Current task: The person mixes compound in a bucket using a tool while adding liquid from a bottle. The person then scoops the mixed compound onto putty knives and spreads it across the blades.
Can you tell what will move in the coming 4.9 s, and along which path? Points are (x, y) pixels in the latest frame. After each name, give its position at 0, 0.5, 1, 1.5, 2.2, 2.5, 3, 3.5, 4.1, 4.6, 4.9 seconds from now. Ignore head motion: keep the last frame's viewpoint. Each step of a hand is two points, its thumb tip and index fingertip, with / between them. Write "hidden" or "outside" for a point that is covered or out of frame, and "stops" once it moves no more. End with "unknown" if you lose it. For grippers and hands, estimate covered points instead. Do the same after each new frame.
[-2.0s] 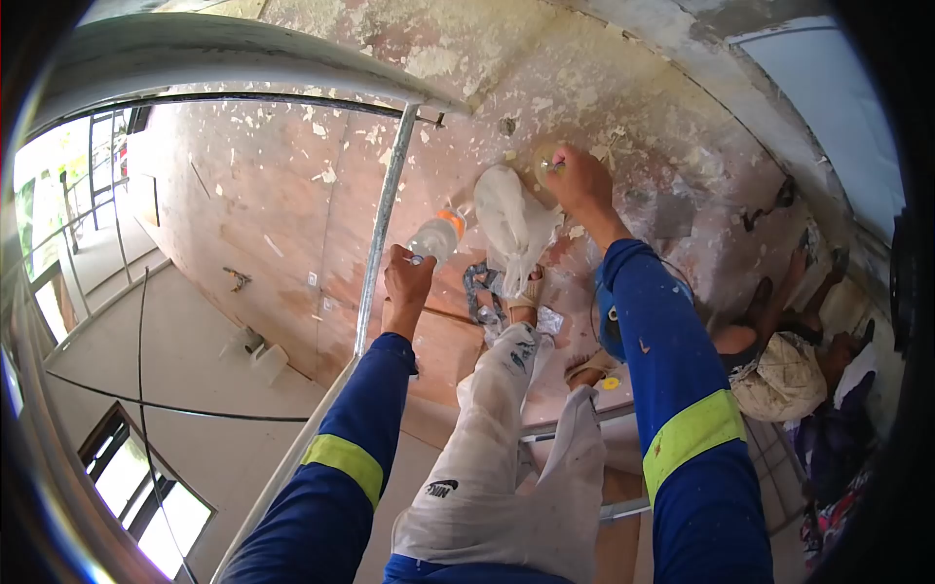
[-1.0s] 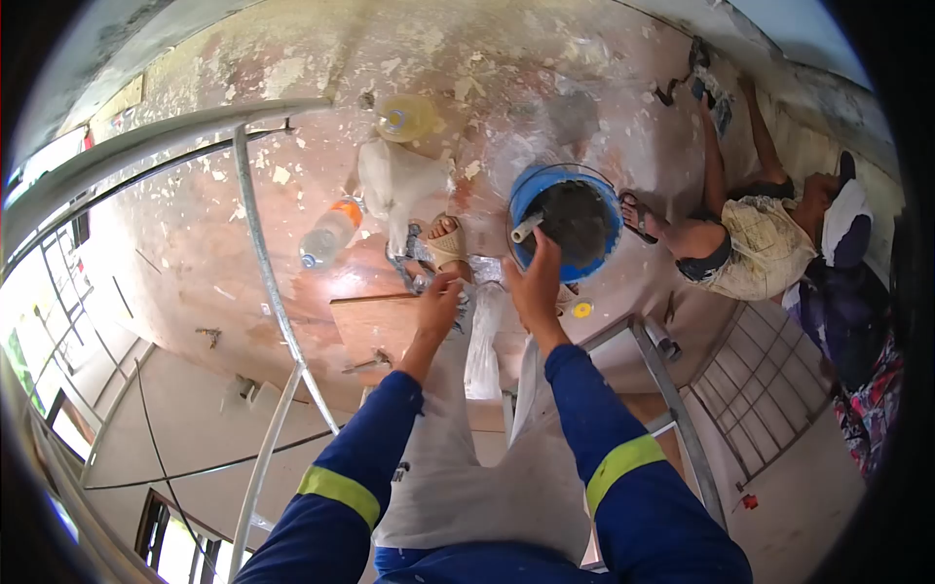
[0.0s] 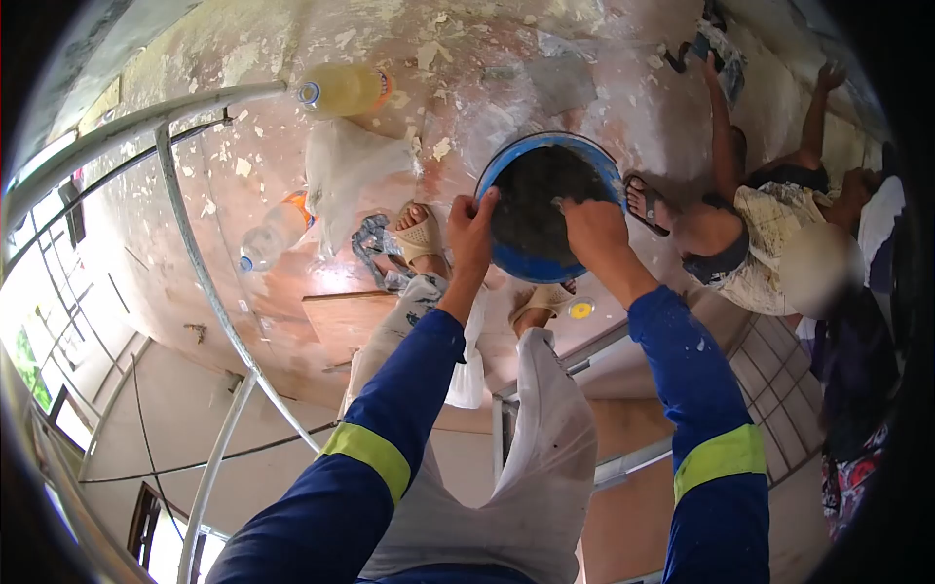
plastic bottle of yellowish liquid: (345, 91) (345, 91) (345, 91) (345, 91) (340, 93) (339, 87) (322, 106) (312, 160) (390, 207) (399, 237) (398, 238)
blue bucket: (551, 207) (526, 184) (530, 171) (502, 139) stops
mixing tool with pale handle: (565, 207) (543, 161) (534, 167) (541, 155) (512, 143) (535, 169) (541, 178) (559, 186) stops
wide putty knife with blue handle: hidden hidden hidden hidden (534, 149) (534, 149) (534, 149) (545, 170) (633, 151) (601, 207) (601, 207)
left hand: (492, 191)/(481, 213) (498, 124)/(471, 136) (506, 107)/(479, 116) (492, 71)/(463, 73) (373, 116)/(323, 112) (367, 89)/(323, 82) (358, 111)/(320, 88) (362, 195)/(317, 140) (429, 236)/(413, 183) (432, 245)/(419, 209) (436, 243)/(422, 212)
right hand: (575, 220)/(570, 204) (551, 171)/(551, 160) (546, 177)/(546, 174) (577, 174)/(577, 173) (523, 168)/(522, 163) (562, 204)/(563, 194) (565, 200)/(567, 192) (542, 113)/(544, 110) (623, 98)/(627, 104) (609, 98)/(611, 104) (656, 210)/(649, 195)

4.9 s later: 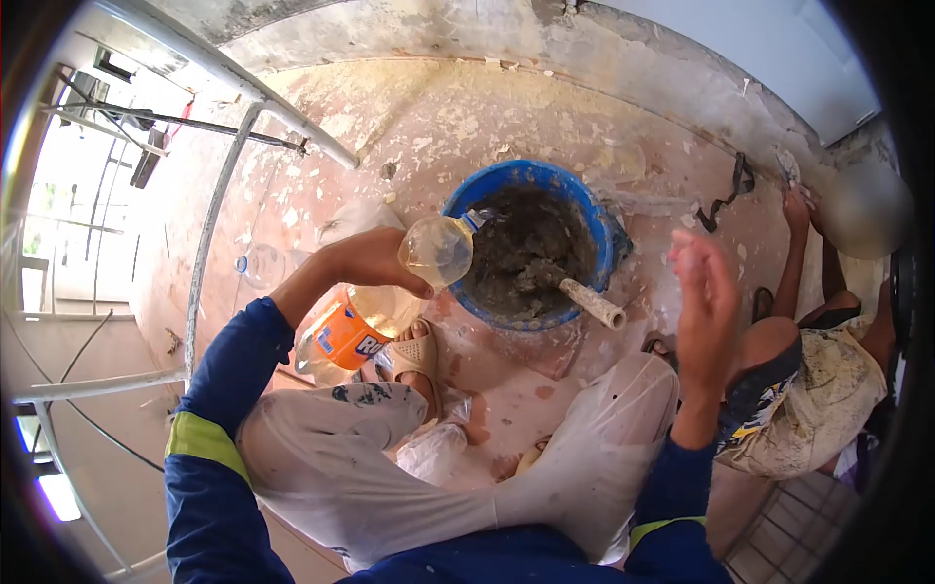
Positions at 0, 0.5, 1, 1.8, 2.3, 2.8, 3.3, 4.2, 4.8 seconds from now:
plastic bottle of yellowish liquid: (392, 292) (388, 299) (387, 303) (388, 303) (388, 303) (383, 301) (400, 297) (394, 280) (399, 160)
mixing tool with pale handle: (577, 292) (570, 289) (570, 286) (567, 270) (558, 225) (530, 209) (557, 251) (524, 235) (562, 261)
left hand: (426, 296)/(426, 270) (430, 294)/(425, 269) (430, 296)/(434, 258) (433, 294)/(430, 268) (430, 294)/(423, 274) (427, 293)/(416, 275) (440, 286)/(419, 268) (415, 284)/(418, 239) (418, 162)/(387, 130)
right hand: (683, 253)/(674, 246) (577, 334)/(586, 306) (584, 320)/(585, 296) (587, 280)/(587, 273) (591, 238)/(589, 238) (536, 207)/(537, 207) (561, 275)/(559, 260) (525, 246)/(525, 241) (574, 286)/(578, 280)

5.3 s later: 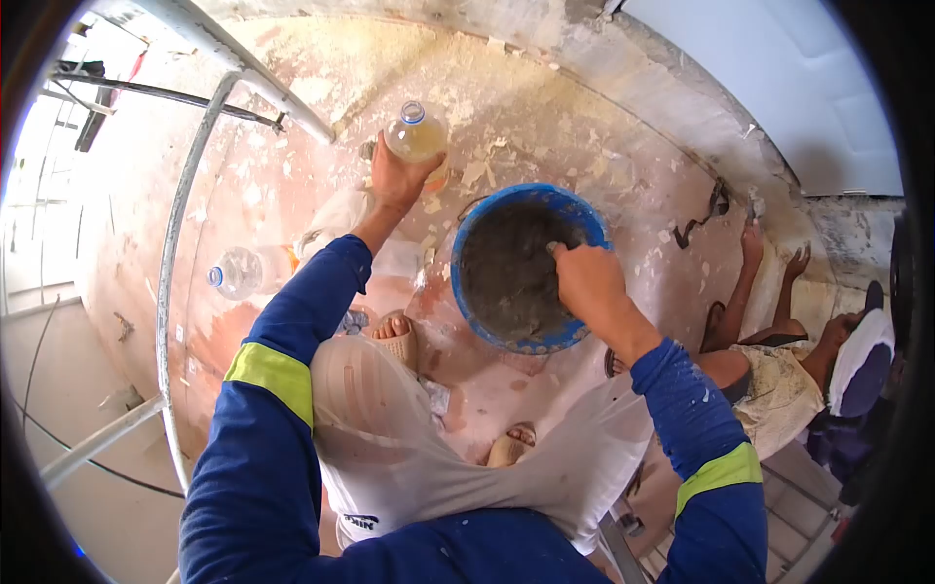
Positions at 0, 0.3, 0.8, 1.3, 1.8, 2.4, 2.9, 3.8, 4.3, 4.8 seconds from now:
mixing tool with pale handle: (555, 250) (562, 245) (563, 240) (544, 313) (523, 326) (570, 276) (547, 295) (575, 278) (547, 279) (522, 293)
left hand: (441, 153)/(400, 129) (440, 156)/(406, 131) (419, 217)/(408, 224) (452, 261)/(456, 287) stops
right hand: (565, 259)/(564, 258) (569, 251)/(571, 243) (577, 254)/(575, 245) (556, 324)/(556, 321) (510, 343)/(511, 349) (578, 291)/(590, 292) (551, 307)/(565, 301) (595, 294)/(604, 299) (559, 296)/(555, 312) (524, 304)/(537, 304)

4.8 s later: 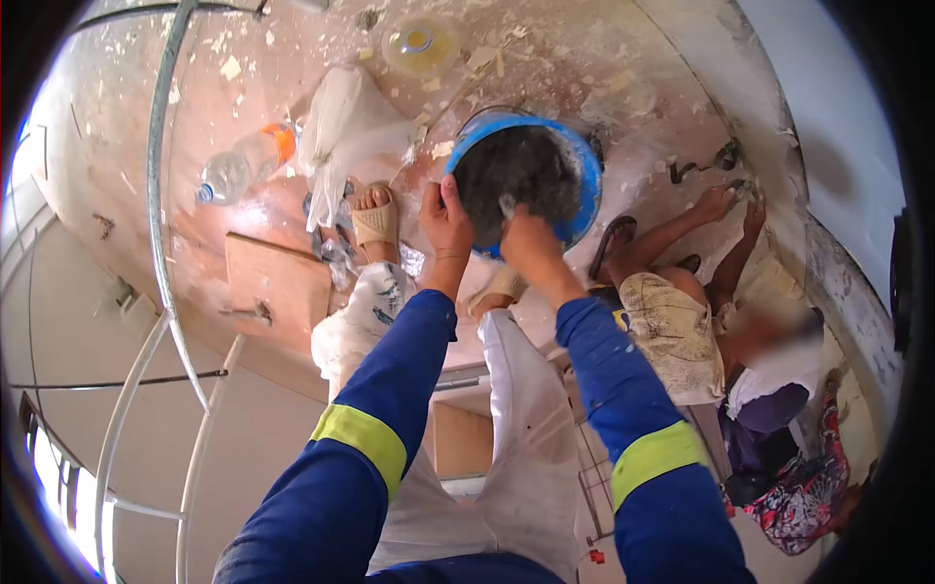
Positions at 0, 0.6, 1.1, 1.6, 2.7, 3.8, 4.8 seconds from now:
mixing tool with pale handle: (508, 209) (486, 188) (527, 218) (498, 224) (483, 204) (499, 213) (509, 206)
right hand: (508, 221)/(520, 220) (483, 192)/(476, 204) (538, 246)/(542, 249) (495, 223)/(496, 242) (483, 195)/(483, 209) (503, 200)/(506, 212) (516, 220)/(520, 211)

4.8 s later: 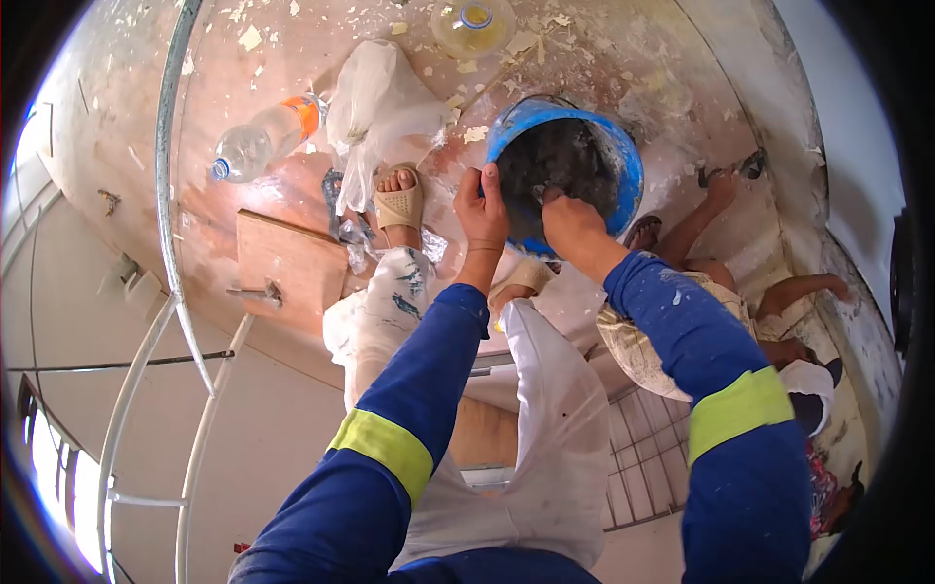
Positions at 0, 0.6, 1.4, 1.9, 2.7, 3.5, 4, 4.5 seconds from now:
mixing tool with pale handle: (548, 199) (560, 164) (542, 158) (587, 166) (587, 193) (565, 176) (570, 219) hidden
left hand: (490, 164)/(488, 189) (492, 165)/(488, 193) (489, 165)/(483, 192) (489, 167)/(486, 194) (491, 163)/(485, 190) (490, 162)/(485, 188) (482, 160)/(476, 175) (469, 187)/(461, 170)
right hand: (555, 214)/(558, 205) (566, 178)/(568, 176) (552, 165)/(556, 168) (592, 190)/(604, 186) (586, 210)/(597, 214) (561, 191)/(571, 190) (566, 217)/(560, 237) (561, 214)/(556, 209)

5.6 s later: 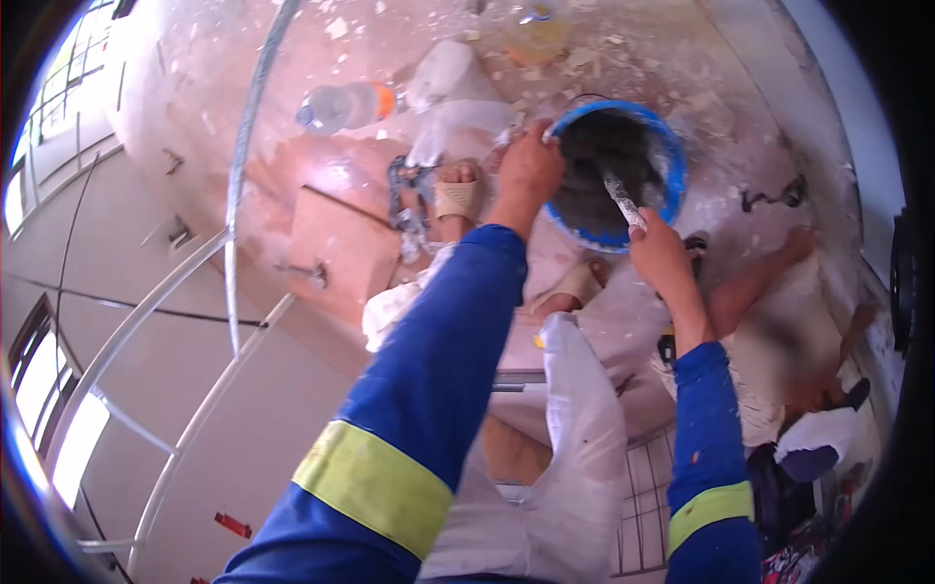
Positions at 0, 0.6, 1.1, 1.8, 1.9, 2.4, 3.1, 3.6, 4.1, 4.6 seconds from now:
blue bucket: (614, 175) (624, 167) (626, 158) (615, 147) (616, 150) stops
mixing tool with pale handle: (624, 203) (639, 185) (619, 209) (621, 191) (629, 195) (585, 179) (600, 198) (650, 190) (607, 197) (608, 206)
left hand: (557, 139)/(546, 125) (563, 130)/(556, 111) (564, 123)/(558, 107) (564, 119)/(560, 108) (561, 125)/(558, 115) (563, 125)/(560, 115) (561, 135)/(558, 126) (563, 123)/(563, 114) stops
right hand: (638, 227)/(642, 214) (644, 224)/(653, 193) (609, 223)/(615, 217) (621, 199)/(620, 205) (632, 213)/(634, 212) (580, 175)/(583, 179) (591, 203)/(590, 214) (657, 213)/(657, 226) (610, 225)/(620, 217) (595, 224)/(600, 224)

